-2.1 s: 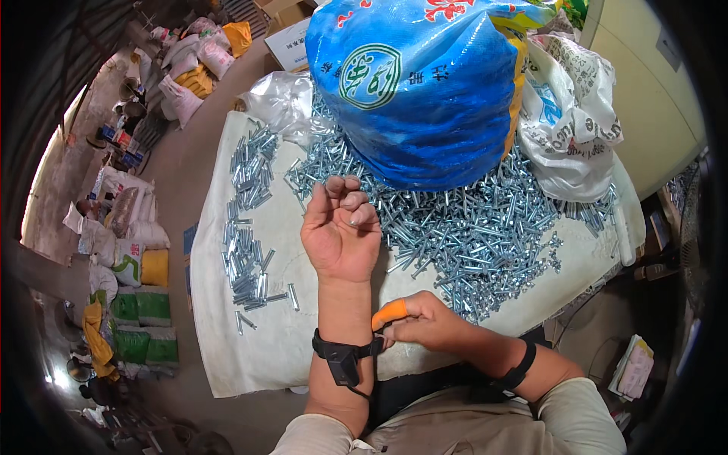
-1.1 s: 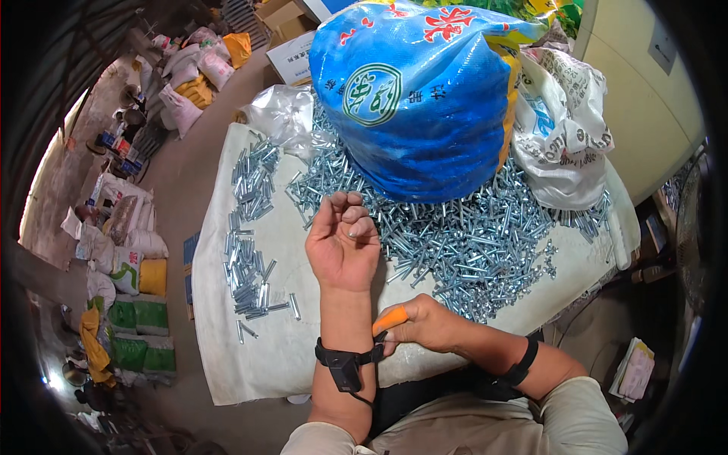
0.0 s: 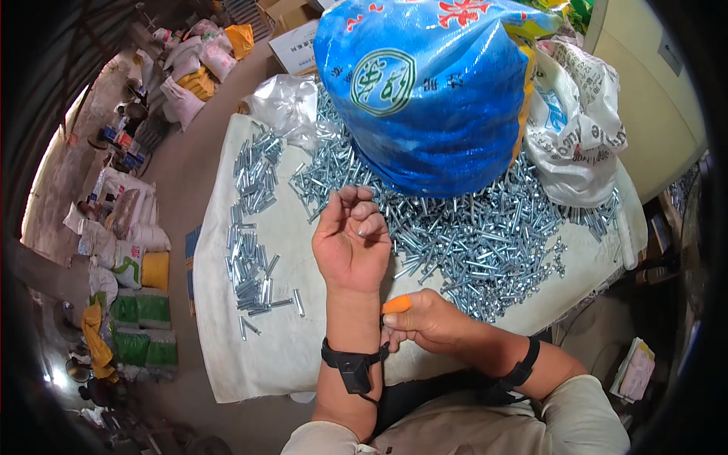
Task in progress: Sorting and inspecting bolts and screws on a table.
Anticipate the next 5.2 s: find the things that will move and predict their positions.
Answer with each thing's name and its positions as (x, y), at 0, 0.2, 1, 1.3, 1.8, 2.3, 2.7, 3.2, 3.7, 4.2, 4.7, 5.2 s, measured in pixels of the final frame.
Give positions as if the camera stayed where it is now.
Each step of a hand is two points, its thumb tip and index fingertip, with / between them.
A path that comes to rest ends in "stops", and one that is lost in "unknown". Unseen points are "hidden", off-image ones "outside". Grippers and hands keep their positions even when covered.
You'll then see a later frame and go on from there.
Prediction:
left hand: (329, 195)/(346, 193) (327, 197)/(342, 194) (325, 195)/(339, 193) (327, 196)/(342, 193) (325, 197)/(340, 192) (308, 199)/(322, 193) (296, 200)/(307, 196) (281, 206)/(290, 200) (300, 200)/(310, 196) (306, 199)/(318, 196) (296, 201)/(307, 197) (293, 203)/(303, 199)
right hand: (389, 318)/(379, 318) (387, 322)/(377, 323) (390, 342)/(378, 342) (396, 346)/(377, 342) (386, 346)/(380, 347) (379, 337)/(371, 338) (379, 338)/(367, 338) (367, 333)/(359, 336) (376, 338)/(370, 345) (378, 346)/(369, 350) (385, 347)/(366, 346) (372, 338)/(363, 338)

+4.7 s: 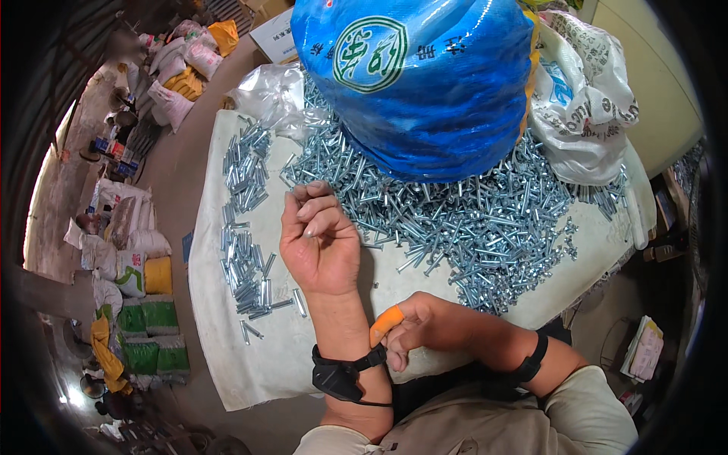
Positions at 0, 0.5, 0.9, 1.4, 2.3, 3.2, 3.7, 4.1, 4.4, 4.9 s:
left hand: (285, 195)/(297, 190) (283, 197)/(293, 192) (291, 194)/(304, 190) (301, 193)/(313, 189) (306, 191)/(317, 187) (287, 194)/(298, 190) (281, 198)/(289, 196) (290, 194)/(301, 190) stops
right hand: (393, 345)/(373, 344) (379, 336)/(369, 336) (390, 342)/(379, 345) (392, 348)/(384, 353) (394, 356)/(381, 345) (389, 344)/(370, 343) stops

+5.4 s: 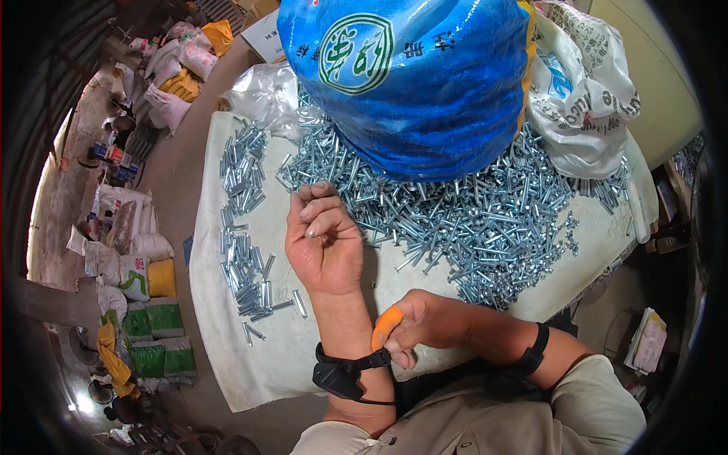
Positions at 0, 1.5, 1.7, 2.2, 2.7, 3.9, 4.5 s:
left hand: (290, 197)/(302, 192) (306, 192)/(315, 186) stops

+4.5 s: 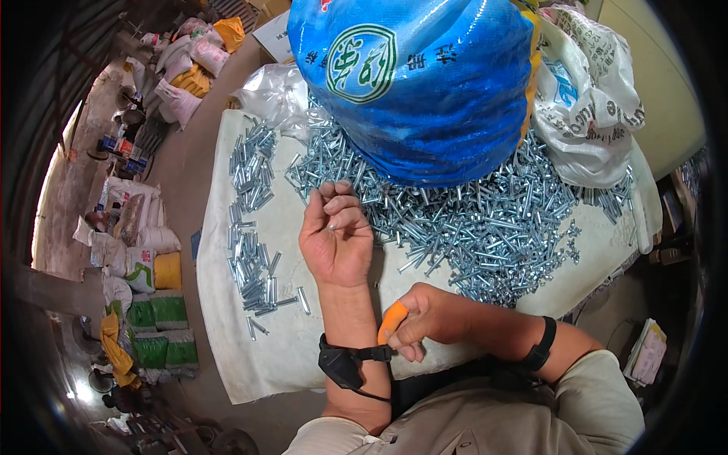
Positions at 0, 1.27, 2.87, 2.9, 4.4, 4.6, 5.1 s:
left hand: (311, 193)/(323, 188) (311, 193)/(323, 189) (279, 201)/(289, 195) (280, 201)/(289, 195) (279, 206)/(290, 195) (281, 207)/(291, 196) (293, 206)/(304, 195)
right hand: (393, 344)/(385, 344) (389, 350)/(381, 342) (374, 342)/(357, 333) (374, 342)/(356, 333) (380, 322)/(368, 320) (380, 322)/(370, 321) (389, 322)/(377, 318)

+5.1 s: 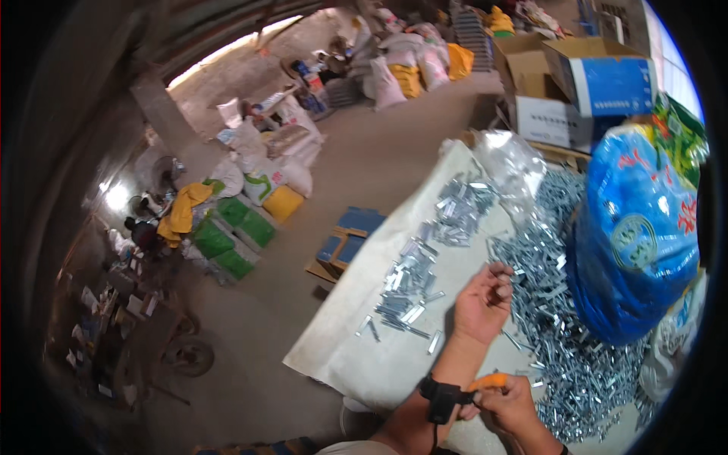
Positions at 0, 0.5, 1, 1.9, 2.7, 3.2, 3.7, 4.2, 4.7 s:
left hand: (483, 268)/(498, 267) (471, 258)/(484, 259) (463, 257)/(474, 256) (454, 255)/(467, 252) (453, 257)/(465, 254) (467, 260)/(482, 261) (467, 259)/(481, 258) (460, 243)/(475, 243) (451, 241)/(465, 239)
right hand: (475, 399)/(468, 391) (468, 398)/(459, 388) (465, 398)/(458, 389) (464, 396)/(456, 381) (465, 395)/(458, 384) (468, 394)/(462, 381) (468, 392)/(464, 383) (470, 389)/(464, 379) (469, 389)/(465, 375)

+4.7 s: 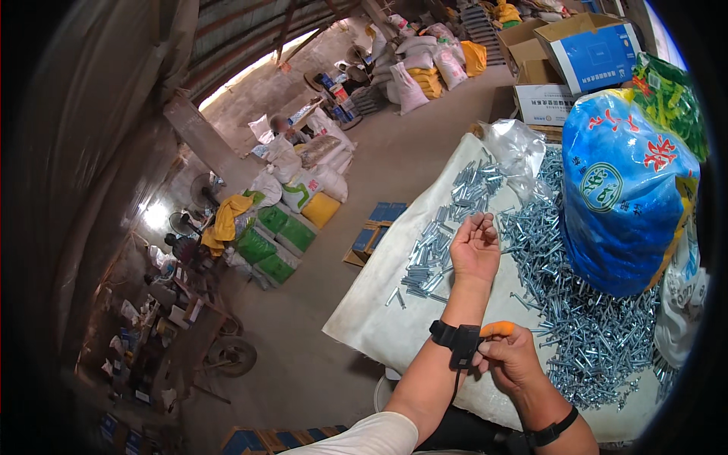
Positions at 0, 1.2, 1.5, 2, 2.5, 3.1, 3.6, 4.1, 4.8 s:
left hand: (466, 217)/(478, 215) (412, 203)/(429, 199) (423, 207)/(438, 202) (446, 214)/(461, 211) (464, 193)/(476, 195) (496, 193)/(499, 205) (458, 196)/(474, 203) (454, 199)/(471, 203) (439, 198)/(468, 199)
right hand: (483, 346)/(480, 333) (443, 333)/(444, 318) (451, 330)/(450, 317) (470, 328)/(471, 314) (464, 321)/(466, 307) stops

